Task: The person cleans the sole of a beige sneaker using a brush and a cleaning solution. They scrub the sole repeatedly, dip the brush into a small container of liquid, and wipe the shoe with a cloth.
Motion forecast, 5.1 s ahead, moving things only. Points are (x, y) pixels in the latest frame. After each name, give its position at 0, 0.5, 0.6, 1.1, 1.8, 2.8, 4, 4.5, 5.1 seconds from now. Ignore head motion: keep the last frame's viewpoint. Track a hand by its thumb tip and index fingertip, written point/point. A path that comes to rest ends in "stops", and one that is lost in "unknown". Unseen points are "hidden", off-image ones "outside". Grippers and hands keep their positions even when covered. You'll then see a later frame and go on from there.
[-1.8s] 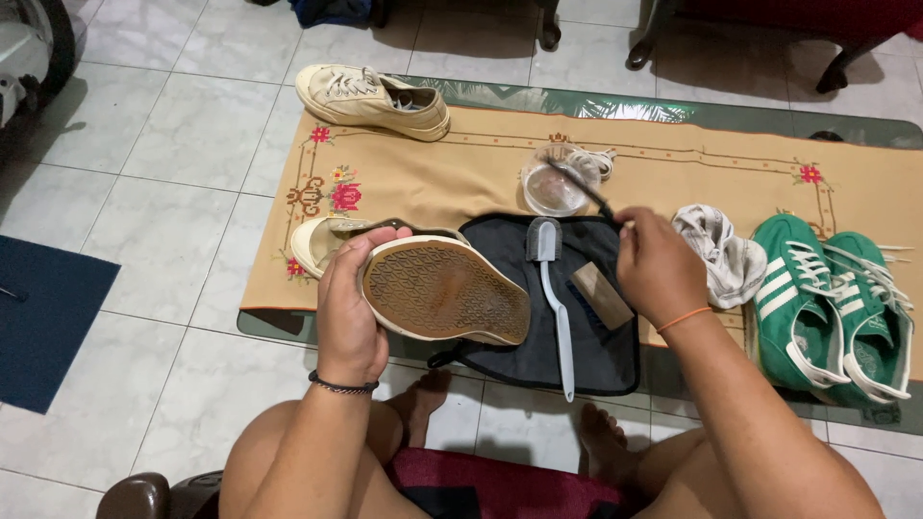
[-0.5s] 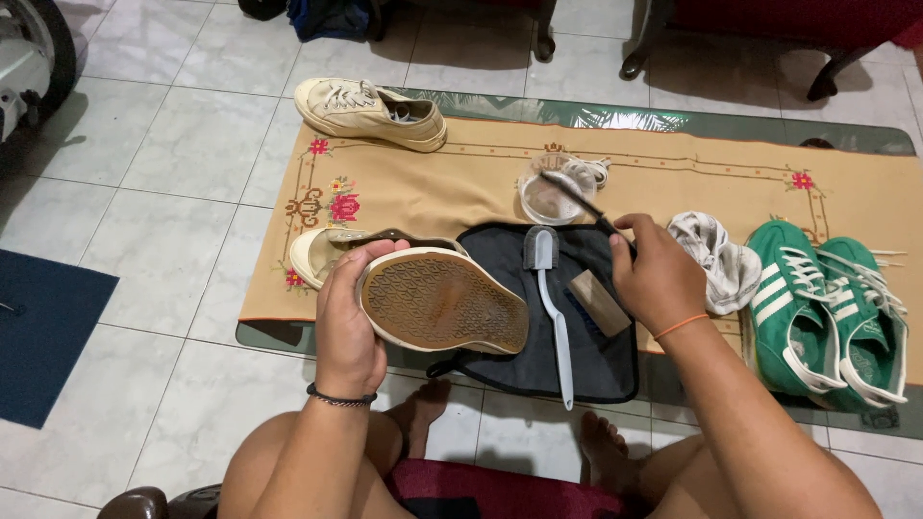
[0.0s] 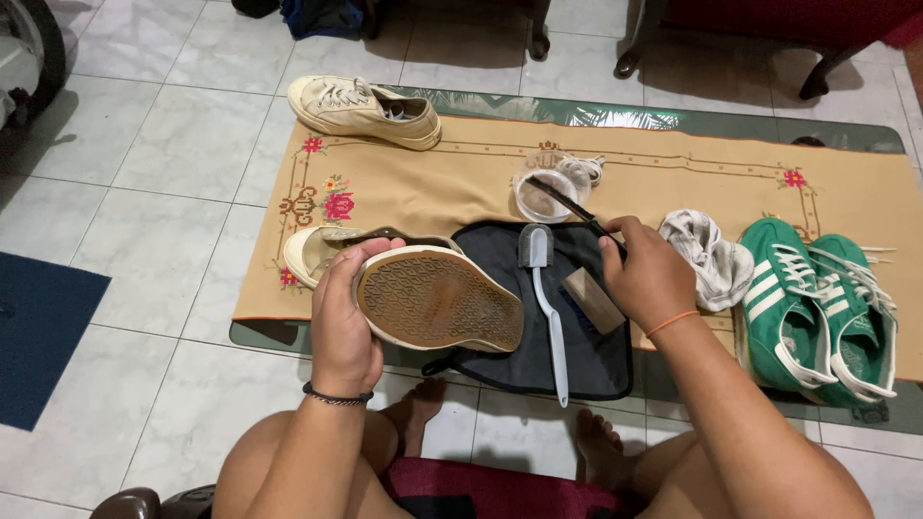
beige sneaker with brown gum sole: (437, 298) (435, 301) (437, 298) (438, 300) (437, 301) (437, 301) (452, 308) (458, 317) (459, 317)
thin black brush: (577, 211) (573, 211) (574, 221) (583, 216) (578, 198) (635, 203) (500, 291) (505, 295) (494, 303)
left hand: (356, 253)/(381, 243) (358, 254)/(382, 243) (358, 253)/(383, 243) (359, 255)/(384, 244) (363, 251)/(386, 242) (365, 252)/(386, 244) (375, 264)/(403, 262) (367, 285)/(418, 272) (352, 287)/(417, 272)
right hand: (606, 244)/(610, 233) (602, 247)/(605, 237) (601, 250)/(604, 239) (607, 243)/(611, 235) (607, 243)/(611, 237) (673, 253)/(646, 267) (521, 293)/(552, 328) (524, 300)/(566, 327) (520, 315)/(560, 339)

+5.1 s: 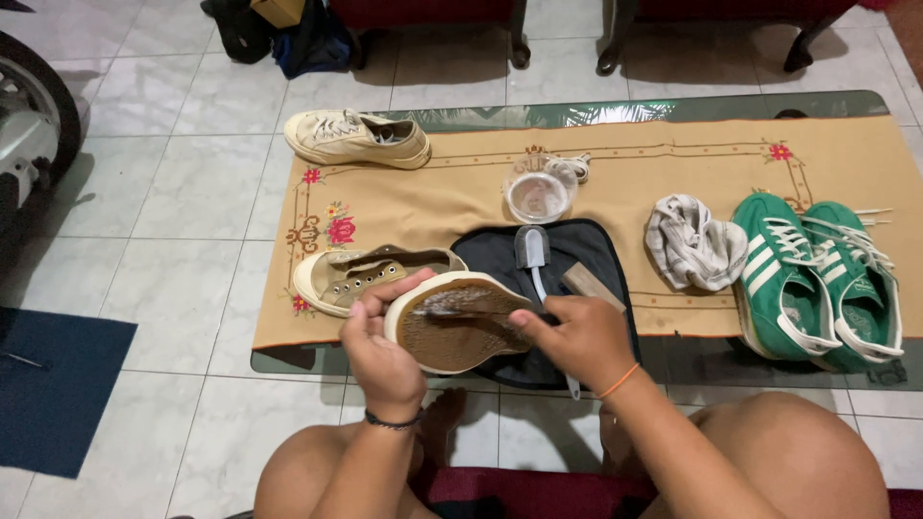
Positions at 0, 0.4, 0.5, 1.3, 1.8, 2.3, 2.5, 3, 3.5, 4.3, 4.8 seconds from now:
thin black brush: (493, 307) (473, 320) (500, 316) (511, 305) (528, 303) (509, 316) (496, 322) (493, 326) (494, 348) (506, 355) (517, 346)
right hand: (519, 316)/(561, 334) (504, 319)/(544, 336) (527, 315)/(564, 333) (530, 306)/(570, 323) (539, 306)/(574, 322) (531, 318)/(569, 338) (526, 321)/(568, 340) (516, 331)/(553, 346) (536, 385)/(555, 391) (542, 385)/(566, 395) (543, 369)/(566, 382)

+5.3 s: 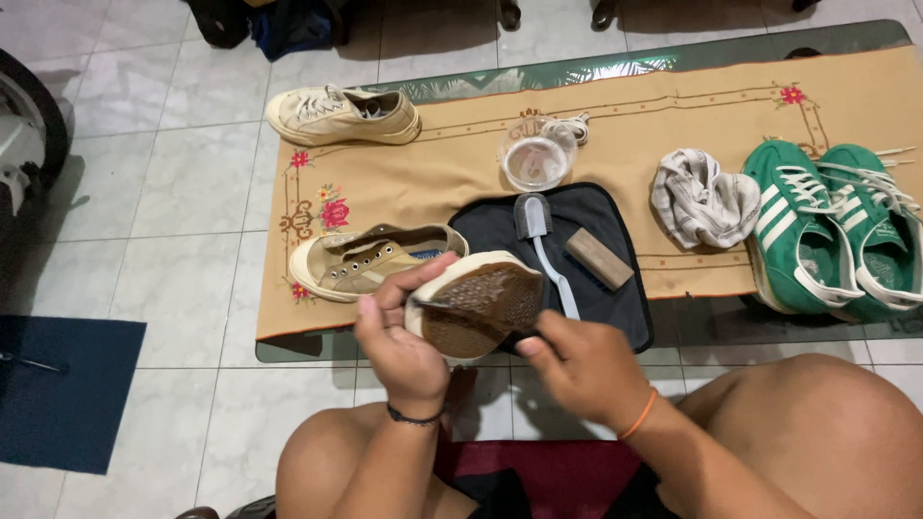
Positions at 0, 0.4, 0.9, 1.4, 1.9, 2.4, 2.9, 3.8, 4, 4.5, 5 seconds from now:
beige sneaker with brown gum sole: (475, 304) (477, 308) (487, 308) (507, 319) (506, 319) (509, 320) (514, 322) (519, 318) (512, 317) stops
thin black brush: (485, 321) (526, 312) (543, 290) (520, 328) (548, 304) (516, 326) (558, 287) (515, 345) (526, 331) (534, 330) (505, 352)
left hand: (357, 296)/(436, 266) (371, 303)/(448, 275) (403, 319)/(450, 287) (444, 343)/(479, 291) (434, 353)/(482, 294) (435, 356)/(482, 297) (439, 352)/(486, 298) (451, 362)/(497, 298) (437, 357)/(486, 296) (434, 358)/(483, 296) (424, 357)/(478, 293)
right hand: (530, 340)/(551, 352) (560, 297)/(576, 329) (574, 278)/(597, 308) (566, 292)/(589, 314) (584, 285)/(606, 308) (567, 295)/(590, 319) (594, 271)/(612, 299) (564, 311)/(589, 334) (567, 307)/(594, 330) (576, 306)/(605, 332) (556, 314)/(584, 336)

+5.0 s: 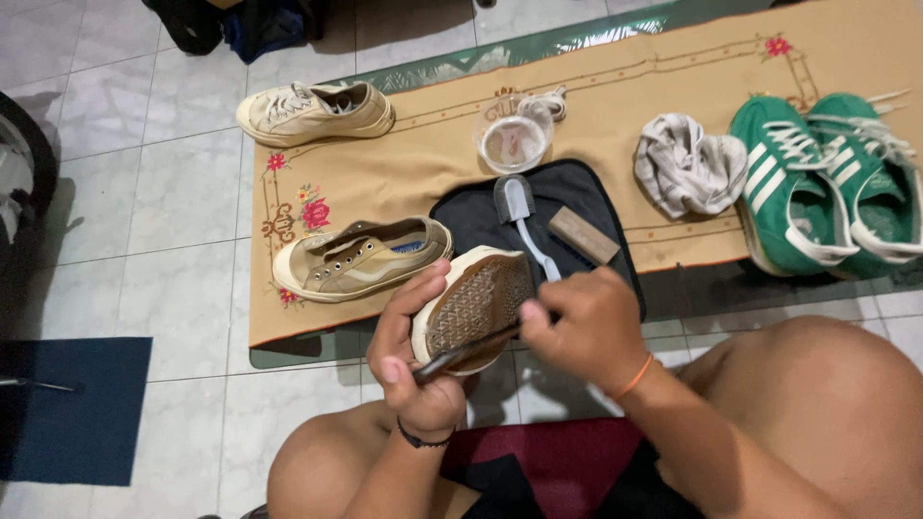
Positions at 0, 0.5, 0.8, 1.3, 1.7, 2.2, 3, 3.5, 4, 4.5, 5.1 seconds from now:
thin black brush: (487, 342) (490, 318) (490, 321) (513, 296) (488, 335) (511, 315) (523, 310) (502, 313) (519, 267) (534, 262) (503, 295)
left hand: (384, 360)/(442, 288) (382, 359)/(441, 287) (385, 360)/(442, 287) (372, 366)/(438, 287) (363, 381)/(442, 284) (361, 393)/(438, 286) (350, 391)/(438, 282) (354, 390)/(440, 283) (359, 386)/(442, 283) (370, 390)/(450, 284) (378, 391)/(457, 284)
right hand: (536, 299)/(567, 318) (535, 285)/(573, 305) (539, 284)/(573, 305) (546, 272)/(573, 296) (532, 297)/(566, 316) (550, 288)/(580, 309) (550, 288)/(580, 304) (538, 275)/(567, 295) (544, 256)/(571, 280) (561, 243)/(588, 271) (540, 256)/(566, 277)

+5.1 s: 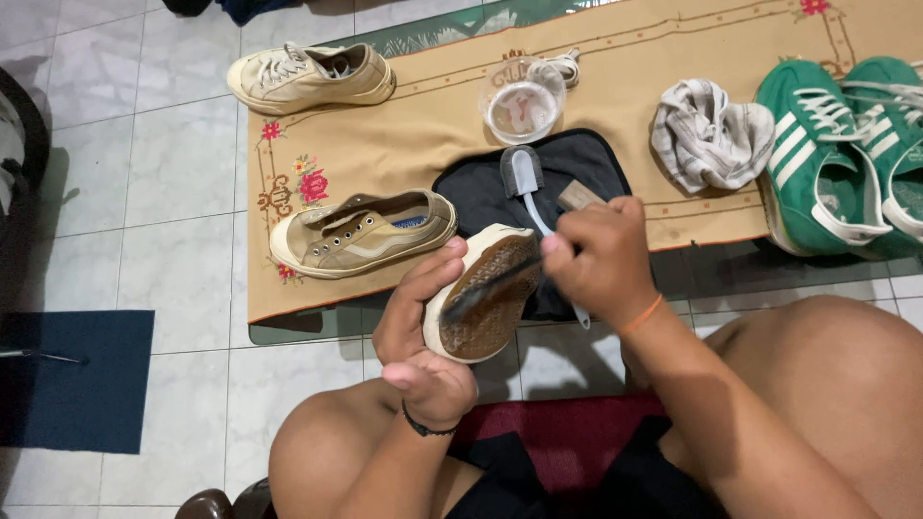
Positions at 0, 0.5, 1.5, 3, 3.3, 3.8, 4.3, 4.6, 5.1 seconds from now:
beige sneaker with brown gum sole: (480, 293) (482, 294) (492, 295) (466, 293) (439, 297) (434, 311) (437, 317) (439, 319) (453, 315)
thin black brush: (509, 275) (549, 237) (492, 293) (517, 278) (549, 241) (527, 282) (545, 253) (523, 279) (554, 244)
left hand: (376, 379)/(461, 264) (372, 377)/(457, 267) (401, 383)/(471, 275) (378, 380)/(457, 272) (361, 389)/(445, 269) (371, 395)/(451, 273) stops
right hand: (549, 234)/(575, 257) (573, 216)/(593, 236) (542, 238)/(567, 256) (548, 238)/(575, 262) (578, 212)/(603, 242) (565, 232)/(592, 258) (576, 221)/(595, 247) (558, 234)/(587, 260) (580, 215)/(595, 242)

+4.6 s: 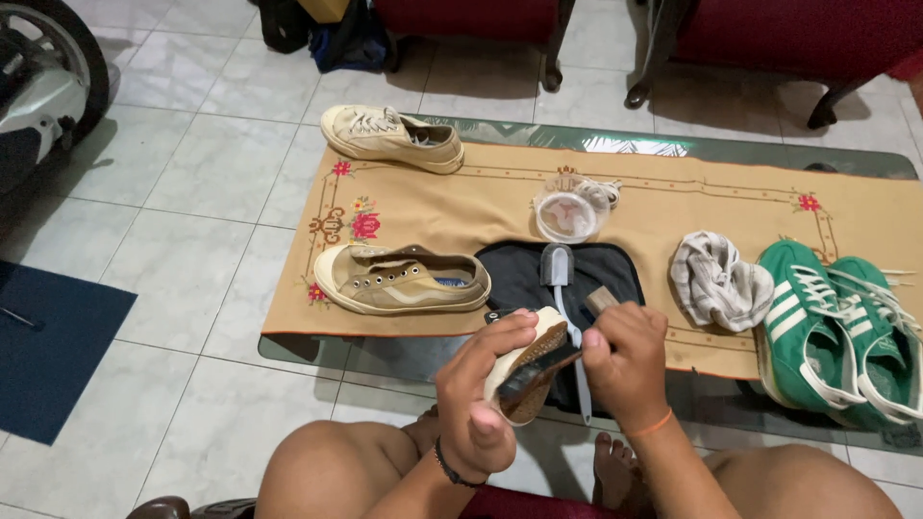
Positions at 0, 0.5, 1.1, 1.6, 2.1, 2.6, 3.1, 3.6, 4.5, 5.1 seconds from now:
beige sneaker with brown gum sole: (526, 366) (534, 366) (535, 362) (538, 361) (531, 356) (538, 360) (543, 362) stops
thin black brush: (554, 358) (581, 334) (549, 365) (545, 370) (558, 364) (538, 370) (582, 333) (542, 364) (611, 303) (536, 381)
left hand: (474, 421)/(533, 336) (473, 421)/(530, 337) (468, 412)/(526, 334) (469, 420)/(527, 337) (456, 445)/(518, 331) (465, 453)/(527, 335) (470, 445)/(528, 338) (478, 436)/(533, 336) (476, 424)/(531, 342) (467, 419)/(527, 335)
right hand: (595, 325)/(613, 355) (610, 315)/(617, 342) (589, 331)/(605, 361) (592, 341)/(604, 362) (604, 350)/(620, 373) (589, 342)/(604, 368) (620, 318)/(630, 342) (589, 335)/(606, 361) (645, 302)/(650, 336) (585, 348)/(606, 373)

